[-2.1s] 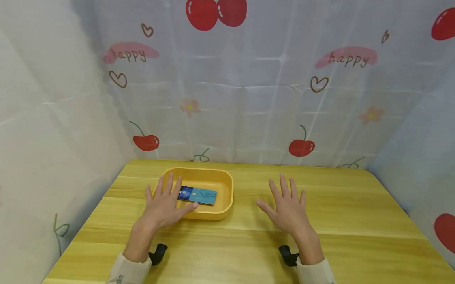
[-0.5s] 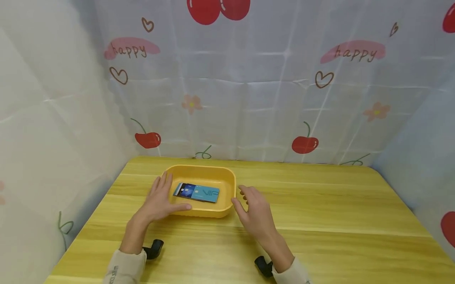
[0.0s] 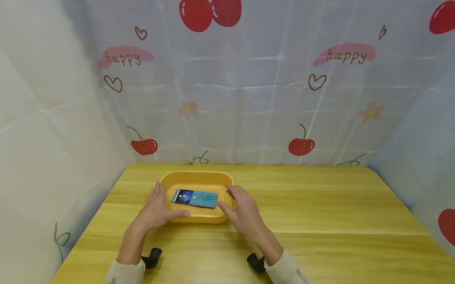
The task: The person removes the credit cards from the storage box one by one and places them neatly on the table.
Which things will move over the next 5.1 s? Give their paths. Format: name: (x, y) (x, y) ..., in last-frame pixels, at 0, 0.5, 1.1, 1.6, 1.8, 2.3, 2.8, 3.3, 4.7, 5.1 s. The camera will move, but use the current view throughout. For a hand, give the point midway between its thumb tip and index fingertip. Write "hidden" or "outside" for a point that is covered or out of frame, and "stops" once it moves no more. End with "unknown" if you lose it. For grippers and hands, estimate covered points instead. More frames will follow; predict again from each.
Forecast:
light blue VIP card: (204, 200) (204, 200) (204, 200) (200, 198) (200, 198) (200, 198) (199, 198) (198, 197) (198, 191) (200, 189)
right hand: (222, 195) (203, 185) (202, 189) (202, 196) (203, 201) (203, 202) (202, 200) (201, 198) (201, 192) (203, 190)

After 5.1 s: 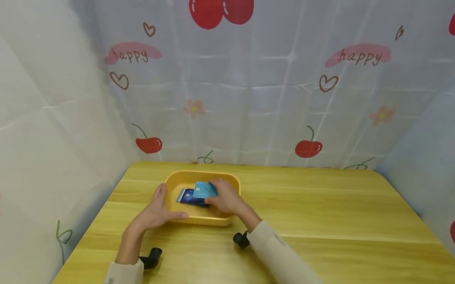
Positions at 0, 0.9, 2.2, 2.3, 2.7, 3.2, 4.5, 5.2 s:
light blue VIP card: (205, 190) (239, 191) (265, 202) (264, 203) (263, 205) stops
right hand: (208, 190) (240, 192) (265, 203) (264, 204) (264, 205) (265, 205) (263, 191) (236, 180)

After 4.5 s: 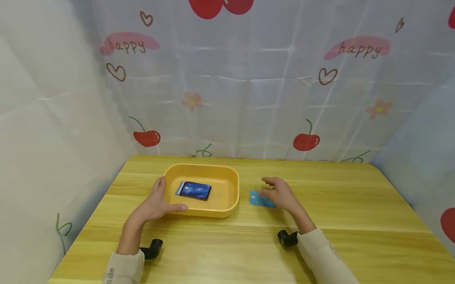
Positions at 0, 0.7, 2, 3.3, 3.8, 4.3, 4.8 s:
right hand: (262, 184) (235, 174) (201, 183) (201, 191) (201, 188) stops

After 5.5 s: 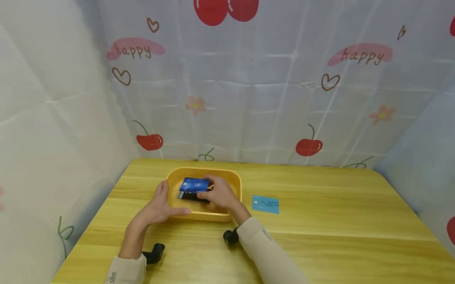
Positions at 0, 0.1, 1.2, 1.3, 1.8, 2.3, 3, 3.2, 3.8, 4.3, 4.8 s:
dark blue VIP card: (195, 185) (195, 185) (215, 191) (219, 192) (228, 195) (254, 193) (290, 202) (292, 202) (294, 207) stops
right hand: (201, 187) (201, 186) (223, 193) (227, 194) (236, 196) (261, 194) (297, 202) (298, 203) (300, 208) stops

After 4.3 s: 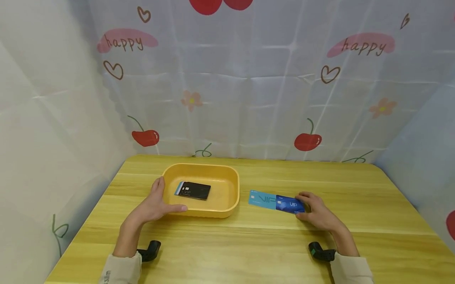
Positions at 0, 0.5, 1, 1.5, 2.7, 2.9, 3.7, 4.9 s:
right hand: (297, 205) (296, 205) (293, 204) (294, 200) (229, 185) (213, 183) (193, 181) (195, 190)

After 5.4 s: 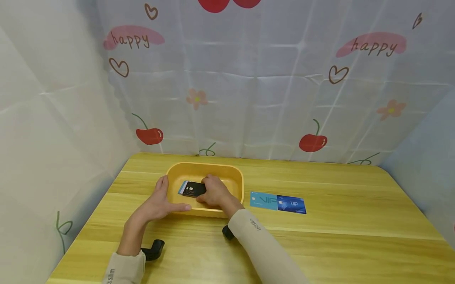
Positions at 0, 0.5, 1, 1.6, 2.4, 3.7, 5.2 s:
black credit card: (196, 189) (196, 189) (196, 188) (195, 187) (222, 190) (291, 199) (322, 209)
right hand: (200, 192) (200, 191) (199, 190) (197, 188) (222, 191) (289, 199) (321, 209)

